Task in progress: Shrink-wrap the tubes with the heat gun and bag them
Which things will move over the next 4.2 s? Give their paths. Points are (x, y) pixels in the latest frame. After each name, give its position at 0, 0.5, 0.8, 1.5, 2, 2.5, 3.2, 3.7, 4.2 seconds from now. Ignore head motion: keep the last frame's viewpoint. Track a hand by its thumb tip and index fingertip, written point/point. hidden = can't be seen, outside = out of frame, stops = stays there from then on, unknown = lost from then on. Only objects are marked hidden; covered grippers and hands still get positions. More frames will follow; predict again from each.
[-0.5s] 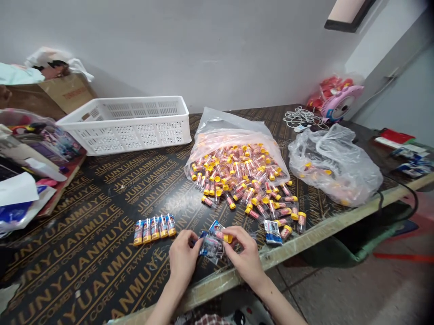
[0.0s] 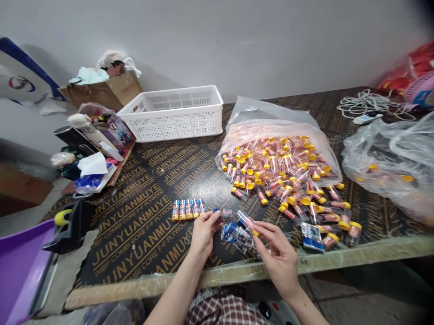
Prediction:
pink tube with yellow cap: (248, 223) (241, 226) (234, 229) (241, 248) (219, 232) (170, 212) stops
blue and clear shrink sleeve: (222, 214) (223, 216) (224, 219) (239, 242) (218, 228) (170, 209) stops
pink tube with yellow cap: hidden (272, 233) (272, 233) (272, 233) (272, 233) (277, 223) (275, 229) (275, 231) (252, 224)
blue and clear shrink sleeve: hidden hidden hidden hidden hidden (238, 236) (241, 234) (241, 235) (227, 218)
left hand: (223, 212)/(220, 214) (218, 209)/(217, 216) (225, 214)/(223, 209) (246, 236)/(246, 241) (223, 220)/(222, 227) (173, 200)/(165, 210) (230, 227)/(231, 232) (231, 228)/(230, 233) (228, 217)/(221, 211)
right hand: (258, 241)/(254, 229) (252, 242)/(244, 230) (249, 243)/(238, 230) (248, 262)/(244, 225) (247, 249)/(252, 213) (276, 226)/(273, 207) (270, 228)/(271, 215) (266, 230)/(262, 227) (260, 238)/(255, 227)

